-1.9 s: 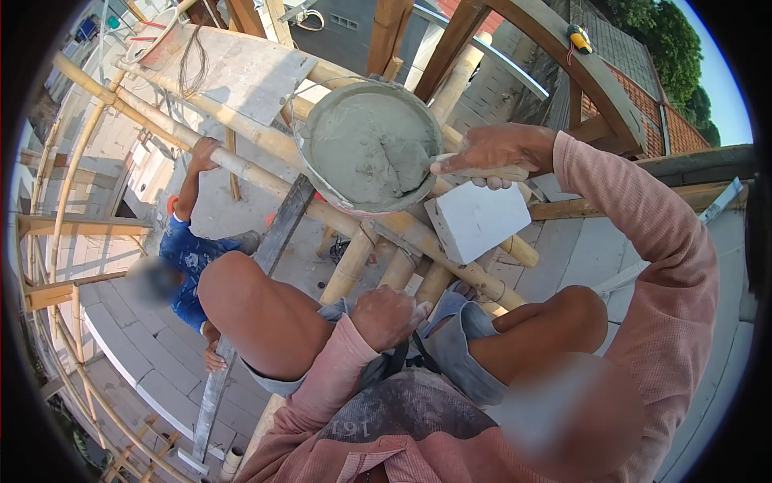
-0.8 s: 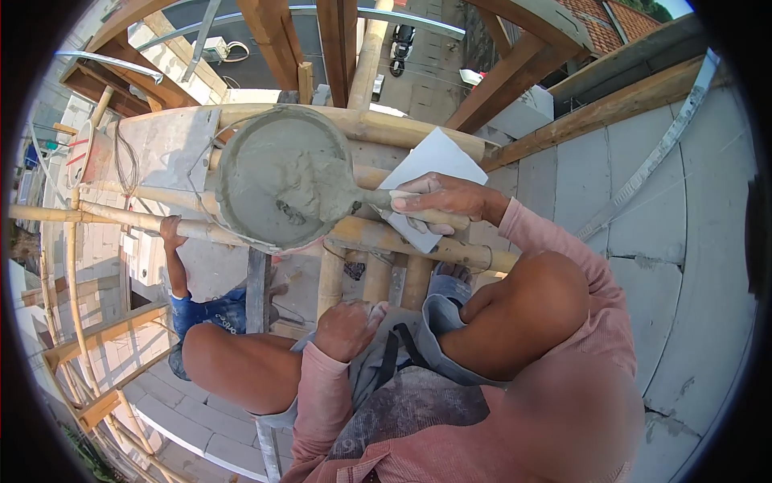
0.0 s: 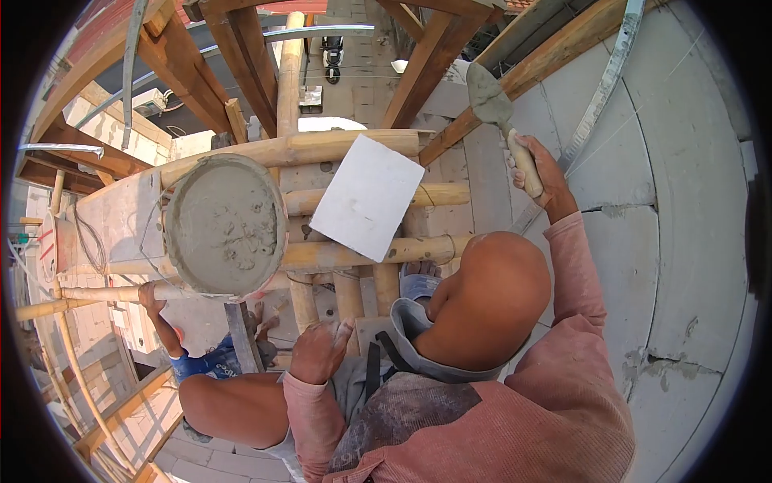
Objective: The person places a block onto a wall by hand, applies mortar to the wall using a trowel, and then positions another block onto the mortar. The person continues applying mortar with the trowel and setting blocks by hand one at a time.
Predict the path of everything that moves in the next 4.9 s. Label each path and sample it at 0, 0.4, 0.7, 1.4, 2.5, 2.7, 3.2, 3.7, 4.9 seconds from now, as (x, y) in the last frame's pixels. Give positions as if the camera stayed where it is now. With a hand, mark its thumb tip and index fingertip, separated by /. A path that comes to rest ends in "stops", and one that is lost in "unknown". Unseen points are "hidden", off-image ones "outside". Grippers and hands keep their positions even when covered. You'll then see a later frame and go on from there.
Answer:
mortar trowel with wooden handle: (503, 123) (488, 92) (477, 87) (463, 87) (477, 90) (490, 95) (392, 163) (225, 225) (257, 234)
white cut concrete block: (367, 197) (367, 197) (367, 197) (367, 197) (367, 197) (367, 197) (367, 197) (367, 197) (473, 117)
left hand: (351, 325)/(338, 336) (342, 323)/(331, 337) (342, 318)/(331, 334) (346, 311)/(334, 328) (344, 314)/(333, 330) (343, 315)/(329, 331) (346, 322)/(335, 337) (356, 315)/(348, 316) (437, 154)/(435, 145)
right hand: (519, 132)/(505, 144) (479, 104)/(489, 110) (474, 104)/(483, 107) (460, 102)/(467, 104) (475, 106)/(483, 107) (488, 111)/(487, 117) (453, 197)/(431, 181) (253, 228)/(237, 201) (494, 153)/(514, 83)

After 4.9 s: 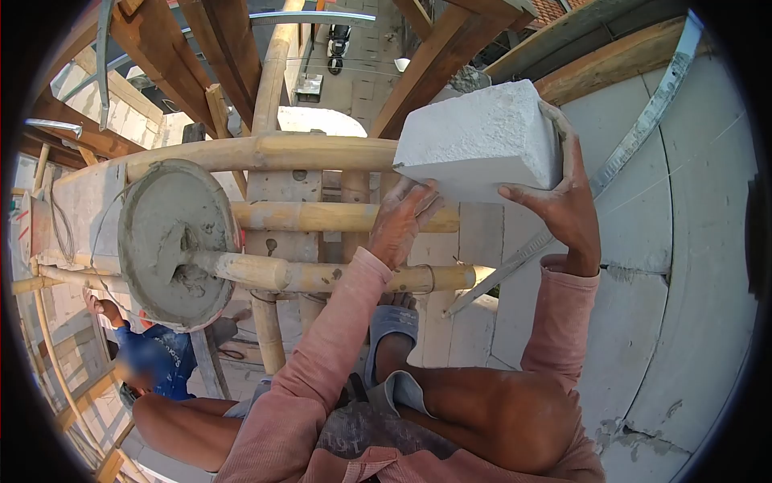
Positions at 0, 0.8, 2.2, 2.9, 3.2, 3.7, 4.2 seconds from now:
white cut concrete block: (478, 142) (505, 76) (493, 73) stops
left hand: (427, 184)/(426, 168) (481, 109)/(473, 100) (471, 96)/(468, 95) (477, 92)/(474, 91) (480, 91)/(478, 89) (489, 87)/(486, 82) (487, 85)/(484, 79)
right hand: (498, 197)/(539, 111) (521, 104)/(543, 50) (504, 91)/(525, 44) (509, 74)/(525, 28) (511, 66)/(519, 25) (513, 68)/(515, 42) (514, 64)/(514, 32)

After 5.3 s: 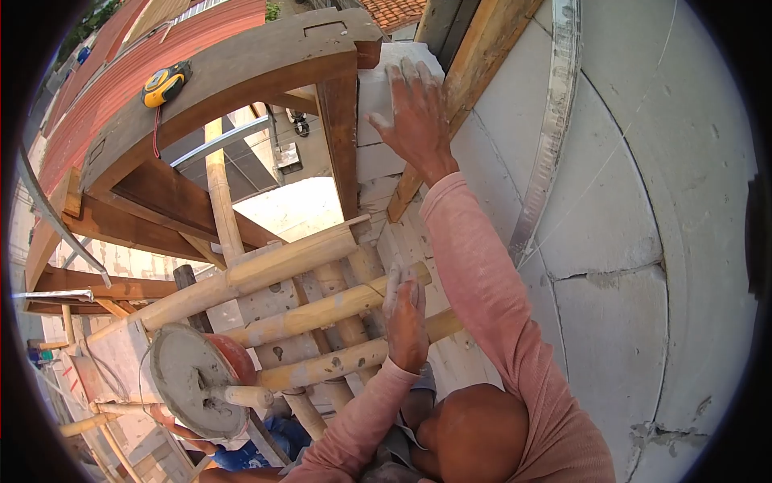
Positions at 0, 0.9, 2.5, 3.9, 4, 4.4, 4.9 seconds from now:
white cut concrete block: (392, 92) (385, 96) (392, 108) (394, 101) stops
left hand: (406, 282)/(398, 267) (386, 402)/(382, 388) (389, 430)/(396, 418) (396, 431)/(403, 418) (395, 431)/(402, 419) (390, 433)/(397, 420) (390, 427)/(395, 416)
right hand: (378, 107)/(394, 66) (412, 97)/(402, 70) (386, 54)/(405, 59) (391, 61)/(395, 49) (389, 59)/(395, 47) (392, 64)/(396, 50) (401, 158)/(405, 130)

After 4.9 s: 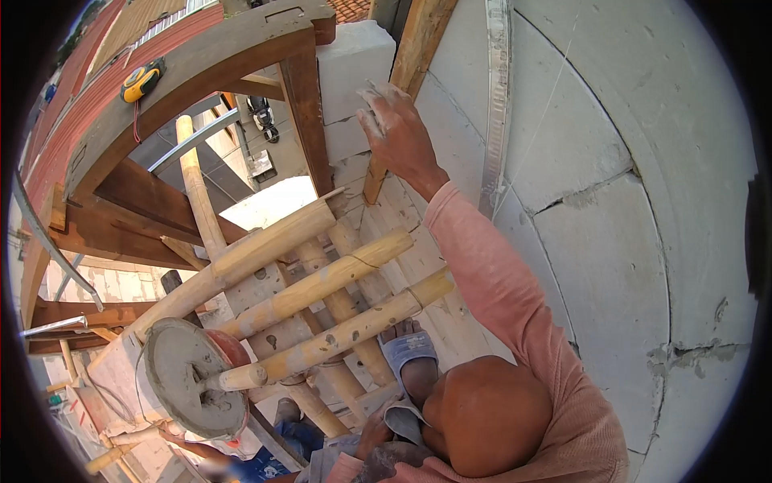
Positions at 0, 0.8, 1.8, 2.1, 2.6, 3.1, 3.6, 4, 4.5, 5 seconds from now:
mortar trowel with wooden handle: (217, 382) (217, 382) (146, 377) (200, 388) (240, 368) (241, 360) (233, 322) (404, 122) (383, 45) (386, 52)
left hand: (396, 399)/(399, 388) (348, 482)/(361, 451) (120, 465)/(107, 452) (125, 474)/(110, 460) (127, 474)/(117, 461) (127, 468)/(115, 456) (127, 458)/(118, 441) (126, 441)/(118, 424) (127, 436)/(116, 421) (134, 427)/(118, 412)
right hand: (363, 116)/(364, 91) (355, 86)/(365, 63) (135, 395)/(107, 351) (190, 410)/(204, 383) (241, 369)/(255, 364) (244, 359)/(263, 359) (259, 320)/(267, 338) (463, 141)/(442, 162) (397, 33)/(401, 47) (399, 40)/(405, 58)

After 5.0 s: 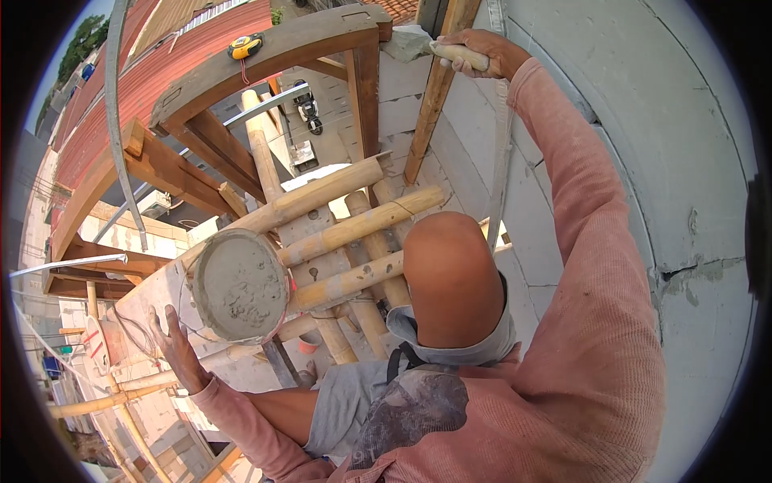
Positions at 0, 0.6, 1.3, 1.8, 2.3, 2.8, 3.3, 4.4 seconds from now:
mortar trowel with wooden handle: (427, 47) (424, 40) (410, 39) (415, 44) (410, 49) (412, 42) (433, 33) (411, 40)
right hand: (435, 40)/(439, 52) (428, 40)/(440, 49) (407, 40)/(415, 45) (416, 42)/(418, 50) (414, 39)/(418, 48) (412, 39)/(412, 46) (437, 28)/(433, 33) (406, 33)/(408, 41)

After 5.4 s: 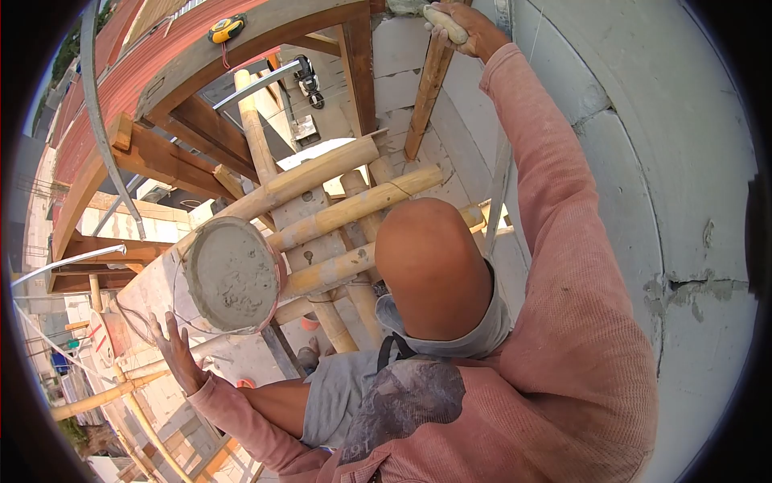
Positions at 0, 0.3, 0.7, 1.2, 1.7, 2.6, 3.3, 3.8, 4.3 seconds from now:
mortar trowel with wooden handle: (425, 12) (411, 19) (430, 8) (397, 16) (425, 33) (345, 269) (298, 269) (424, 176) (423, 90)
right hand: (428, 5)/(422, 15) (420, 12)/(416, 23) (423, 5)/(428, 9) (400, 8)/(403, 19) (434, 32)/(429, 40) (378, 273)/(356, 253) (330, 264)/(347, 274) (433, 208)/(428, 214) (434, 112)/(427, 125)

